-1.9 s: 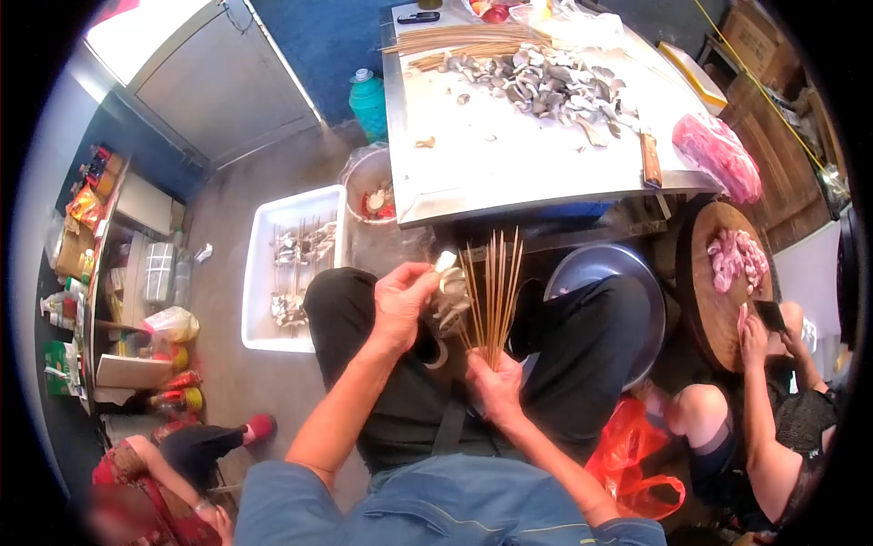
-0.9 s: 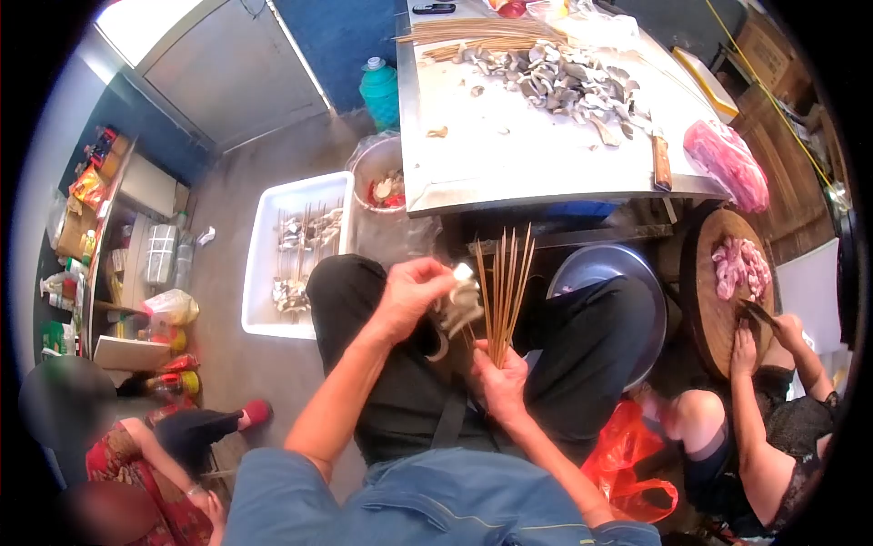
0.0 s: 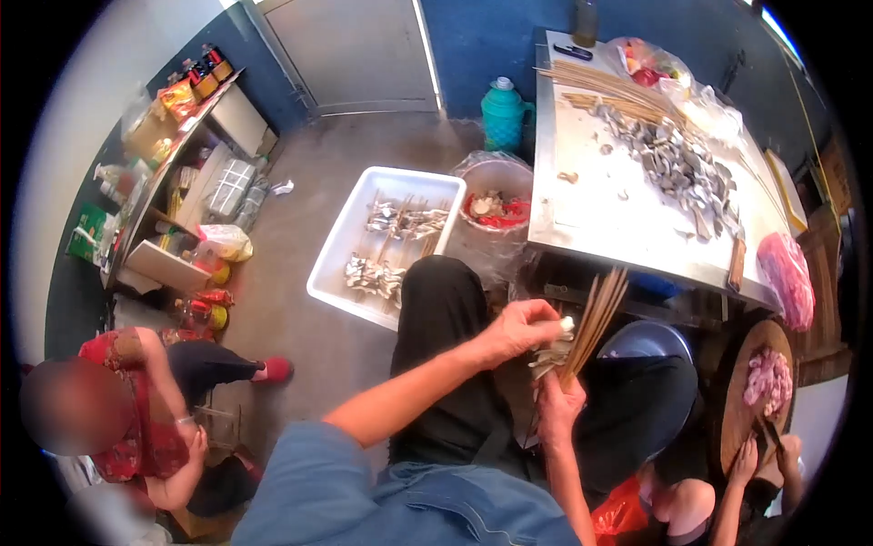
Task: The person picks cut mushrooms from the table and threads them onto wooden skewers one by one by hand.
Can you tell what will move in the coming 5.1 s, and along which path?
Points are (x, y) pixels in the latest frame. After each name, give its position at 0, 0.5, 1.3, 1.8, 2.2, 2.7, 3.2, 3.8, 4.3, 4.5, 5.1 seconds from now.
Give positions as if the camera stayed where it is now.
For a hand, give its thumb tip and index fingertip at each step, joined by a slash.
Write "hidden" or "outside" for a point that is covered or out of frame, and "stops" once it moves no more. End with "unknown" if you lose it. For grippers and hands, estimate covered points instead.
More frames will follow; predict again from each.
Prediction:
bundle of wooden skewers: (589, 332) (563, 341) (535, 334) (525, 330) (539, 333) (571, 336) (580, 335) (597, 338) (608, 343) stops
wooden skewer with mushrooms: (552, 355) (363, 117) (397, 212) (413, 219) (413, 219) (413, 219) (413, 219) (413, 219) hidden hidden hidden
single wooden skewer: hidden hidden hidden hidden hidden hidden hidden (559, 330) (571, 333) (578, 328) (578, 329)
left hand: (560, 331)/(561, 324) (354, 100)/(345, 91) (414, 196)/(407, 188) (416, 227)/(412, 222) (450, 179)/(453, 181) (562, 322)/(560, 313) (553, 311)/(553, 320) (543, 261)/(550, 259) (645, 175)/(644, 168) (687, 185)/(690, 181) (695, 192)/(696, 192)
right hand: (549, 369)/(546, 369) (531, 381)/(525, 380) (519, 372)/(510, 376) (516, 379)/(507, 378) (523, 381)/(517, 385) (547, 384)/(534, 381) (539, 385)/(539, 377) (552, 386)/(558, 384) (572, 384)/(568, 382) stops

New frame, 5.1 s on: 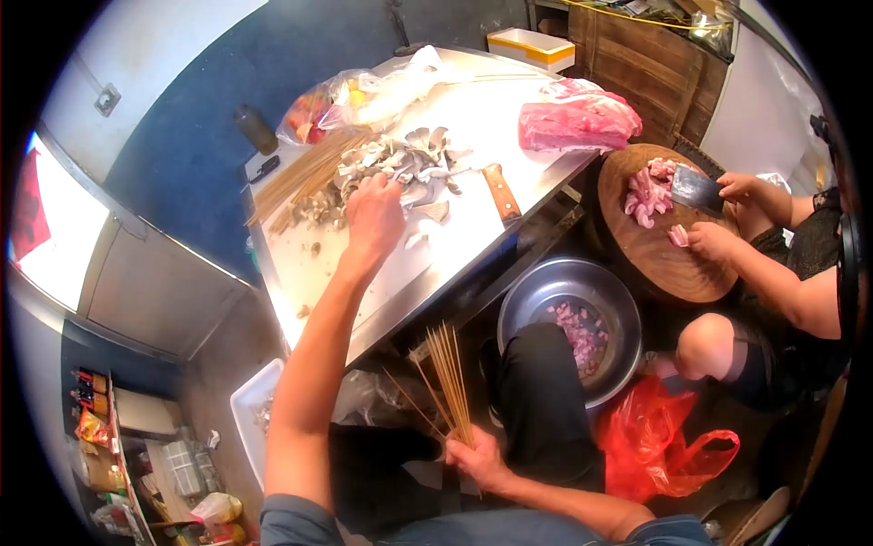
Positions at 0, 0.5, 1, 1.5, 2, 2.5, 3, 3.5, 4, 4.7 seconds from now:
oyster mushroom piece: (396, 198) (362, 262) (373, 283) (380, 336) (385, 362) (380, 365) (411, 390) (417, 403) stops
handful of mushroom pieces: hidden hidden hidden hidden hidden hidden hidden (299, 216) (323, 212) (331, 270)
left hand: (391, 202)/(395, 199) (357, 275)/(350, 274) (357, 280)/(359, 269) (373, 341)/(369, 335) (367, 359)/(371, 356) (362, 365)/(362, 365) (398, 387)/(399, 387) (294, 219)/(288, 207) (324, 203)/(326, 203) (315, 259)/(318, 247)

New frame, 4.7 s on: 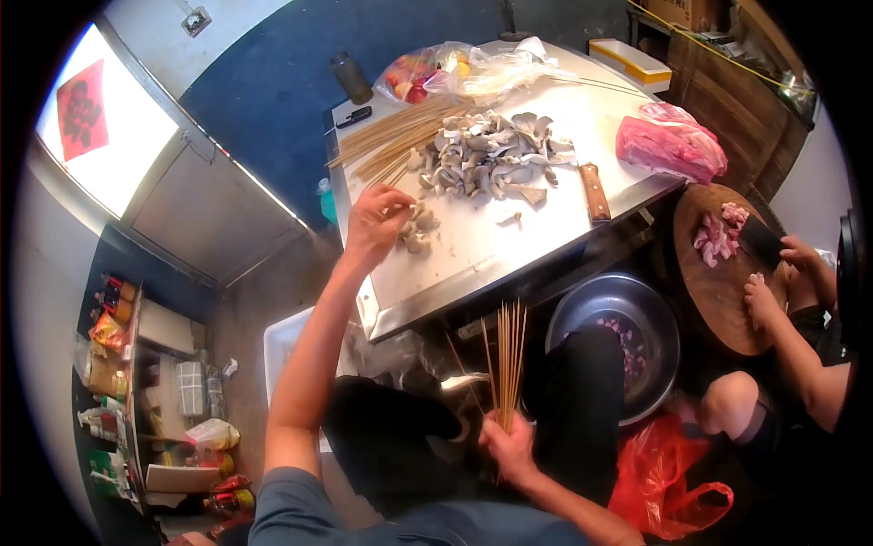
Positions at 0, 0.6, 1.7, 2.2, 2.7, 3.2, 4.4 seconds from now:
oyster mushroom piece: hidden (423, 283) (438, 333) (437, 332) (442, 329) (446, 332) (471, 375)
left hand: (406, 210)/(412, 199) (419, 270)/(420, 257) (437, 331)/(439, 319) (436, 333)/(439, 322) (437, 337)/(436, 331) (433, 341)/(430, 337) (418, 263)/(415, 261)

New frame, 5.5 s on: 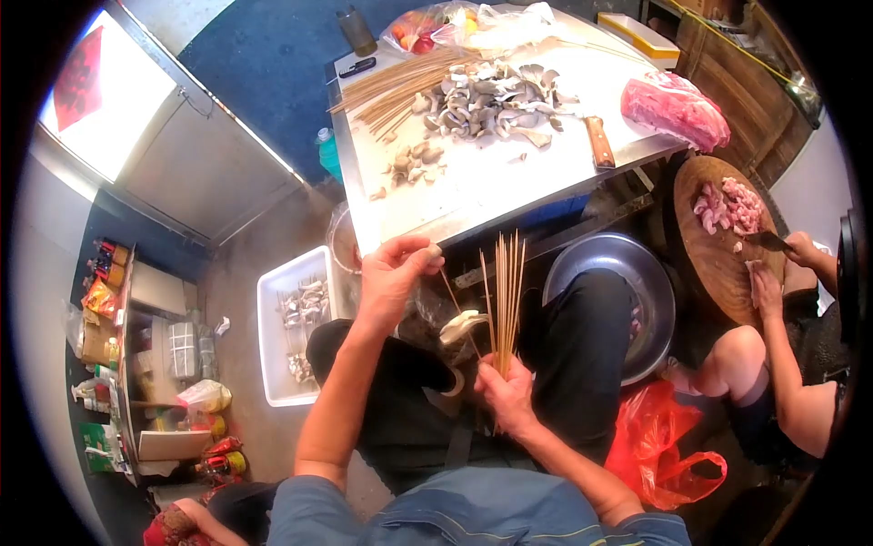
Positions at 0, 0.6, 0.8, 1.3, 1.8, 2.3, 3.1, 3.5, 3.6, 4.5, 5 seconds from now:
oyster mushroom piece: (432, 255) (437, 267) (438, 272) (462, 314) (467, 315) (465, 313) (459, 317) hidden hidden hidden hidden
oyster mushroom piece: hidden hidden hidden hidden (405, 164) (411, 179) (443, 262) (464, 287) (470, 302) stops
oyster mushroom piece: hidden hidden hidden hidden hidden hidden hidden hidden hidden (431, 139) (457, 258)
left hand: (431, 253)/(432, 244) (428, 258)/(436, 258) (428, 263)/(435, 263) (430, 255)/(431, 261) (404, 159)/(400, 159) (403, 170)/(404, 163) (437, 257)/(433, 255) (459, 291)/(446, 289) (465, 301)/(452, 300) (428, 152)/(433, 143) (452, 254)/(451, 248)

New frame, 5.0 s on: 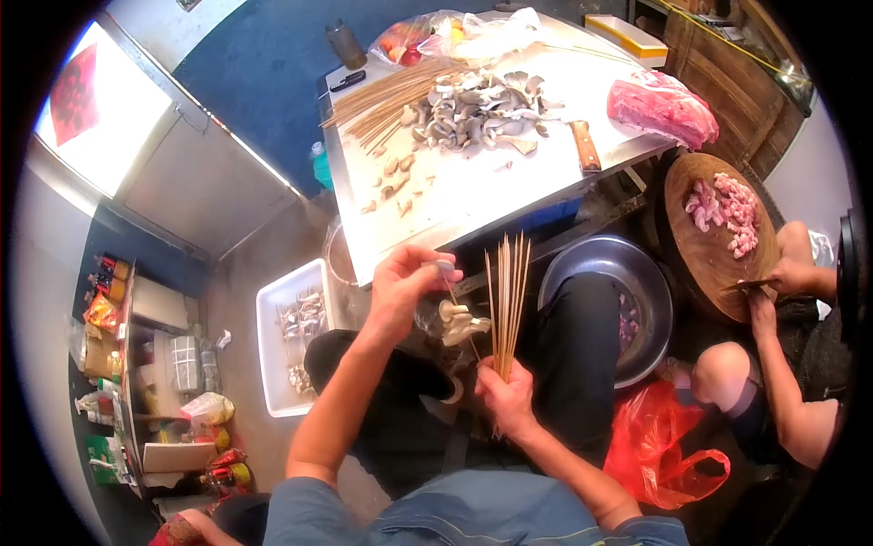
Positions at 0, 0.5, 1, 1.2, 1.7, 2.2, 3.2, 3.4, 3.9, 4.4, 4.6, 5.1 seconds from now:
single wooden skewer: (461, 321) (461, 324) (464, 318) (466, 316) (466, 316) (462, 321) (466, 328) (473, 310) (479, 308) (478, 309) (479, 309) (472, 314)
oyster mushroom piece: (445, 268) (450, 283) (455, 306) (457, 305) (456, 303) (451, 308) hidden hidden hidden hidden hidden hidden
oyster mushroom piece: hidden hidden hidden (414, 119) (425, 178) (447, 263) (469, 301) (472, 288) (477, 289) (476, 290) (475, 290) (467, 293)
oyster mushroom piece: hidden hidden hidden hidden hidden hidden hidden hidden (516, 117) (501, 119) (471, 170) (459, 258)
left hand: (439, 264)/(439, 258) (440, 287)/(444, 281) (415, 148)/(411, 147) (422, 128)/(414, 126) (417, 174)/(417, 170) (436, 259)/(435, 255) (464, 308)/(454, 301) (462, 272)/(457, 268) (510, 137)/(519, 130) (496, 139)/(497, 129) (467, 174)/(463, 172) (451, 253)/(460, 250)

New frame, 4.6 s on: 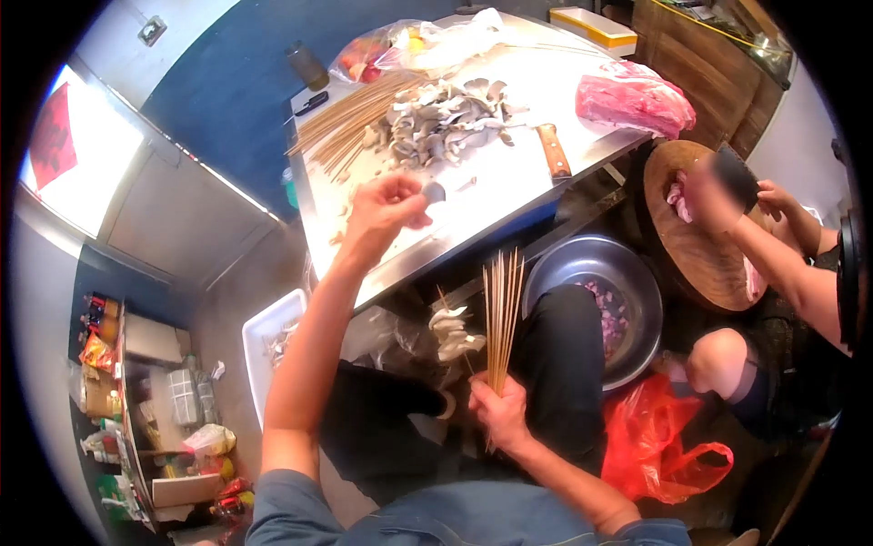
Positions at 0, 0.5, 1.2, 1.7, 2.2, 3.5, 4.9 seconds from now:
oyster mushroom piece: (431, 194) (425, 288) (440, 301) (436, 318) stops
oyster mushroom piece: hidden hidden hidden hidden (404, 132) (424, 290) (438, 307)
left hand: (427, 199)/(423, 196) (417, 284)/(426, 278) (433, 300)/(424, 303) (401, 207)/(404, 202) (400, 142)/(406, 129) (422, 294)/(418, 282) (394, 205)/(397, 203)

